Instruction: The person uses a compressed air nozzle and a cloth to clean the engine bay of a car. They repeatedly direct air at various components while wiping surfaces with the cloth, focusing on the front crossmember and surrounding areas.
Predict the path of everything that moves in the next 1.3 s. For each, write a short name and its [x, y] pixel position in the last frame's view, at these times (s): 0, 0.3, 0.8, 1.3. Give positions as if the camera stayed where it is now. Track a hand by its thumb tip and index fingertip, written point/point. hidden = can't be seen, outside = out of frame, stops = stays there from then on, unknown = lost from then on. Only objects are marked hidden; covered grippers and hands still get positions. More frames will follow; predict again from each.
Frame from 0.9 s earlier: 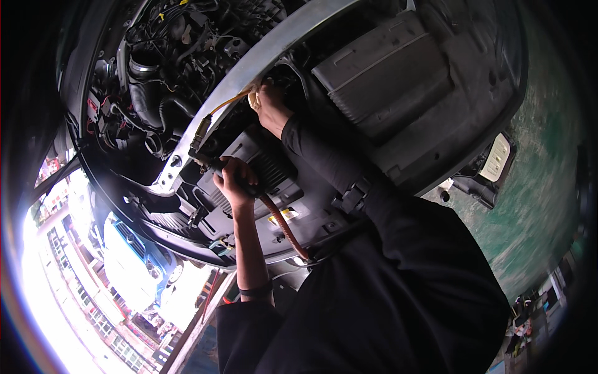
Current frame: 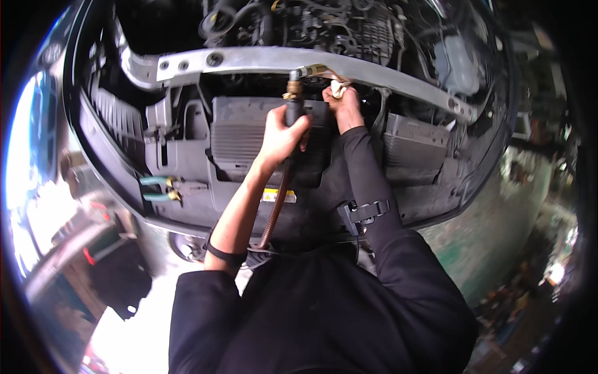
air nozzle with brass fitting and hose: [294, 98] [312, 96] stops
small white cloth: [337, 90] [355, 88] hidden hidden
left hand: [309, 116]/[304, 125] [318, 118]/[319, 116] [324, 117]/[327, 110] [322, 114]/[324, 113]

